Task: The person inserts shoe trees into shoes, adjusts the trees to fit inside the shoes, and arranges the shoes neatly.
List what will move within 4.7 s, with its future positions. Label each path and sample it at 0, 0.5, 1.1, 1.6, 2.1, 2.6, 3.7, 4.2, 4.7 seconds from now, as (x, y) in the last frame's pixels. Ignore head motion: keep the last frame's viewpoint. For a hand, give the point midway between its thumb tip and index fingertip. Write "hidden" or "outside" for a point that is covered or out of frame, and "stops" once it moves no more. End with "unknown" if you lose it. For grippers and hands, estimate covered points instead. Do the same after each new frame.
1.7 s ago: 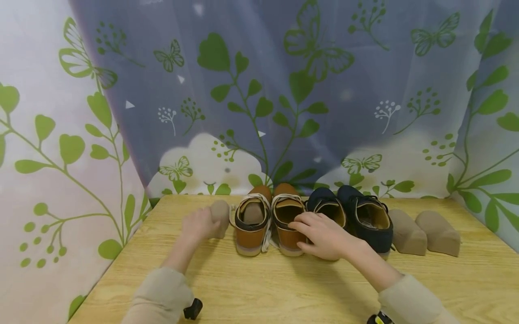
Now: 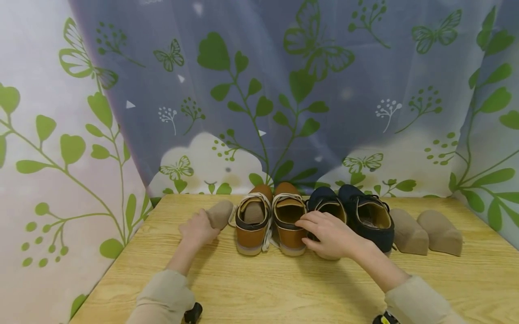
beige shoe tree: (217, 216) (217, 216) (216, 215) (214, 209) (209, 198) (208, 191) (223, 185) (242, 186) (258, 190)
left hand: (213, 219) (211, 219) (212, 219) (208, 211) (203, 199) (203, 192) (229, 182) (237, 183) (251, 187)

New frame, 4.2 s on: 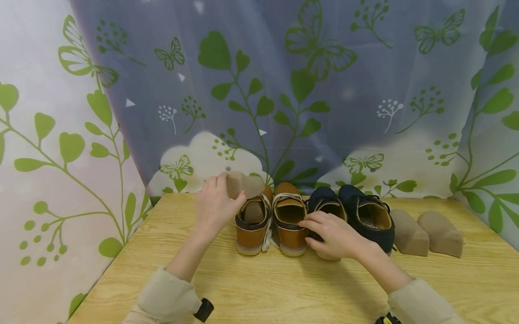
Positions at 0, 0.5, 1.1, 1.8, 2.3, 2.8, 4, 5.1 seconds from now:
beige shoe tree: (242, 185) (258, 190) (268, 196) (278, 201) (282, 204) (286, 204) (290, 205) (293, 206)
left hand: (237, 183) (251, 187) (262, 191) (272, 195) (277, 197) (281, 201) (287, 202) (291, 203)

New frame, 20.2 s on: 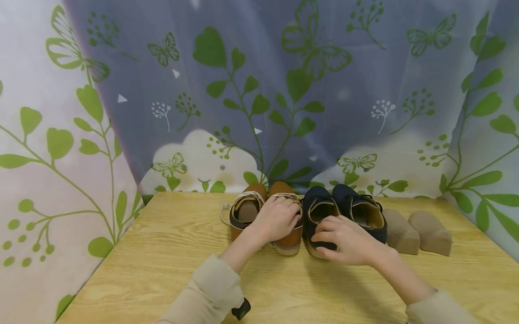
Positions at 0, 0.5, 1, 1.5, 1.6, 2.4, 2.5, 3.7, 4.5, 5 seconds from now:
left hand: (296, 212) (305, 222) (312, 229) stops
right hand: (312, 241) (331, 237) (362, 226) (380, 225) (383, 224) (396, 226) (396, 226) (399, 229) (398, 235) (396, 236)

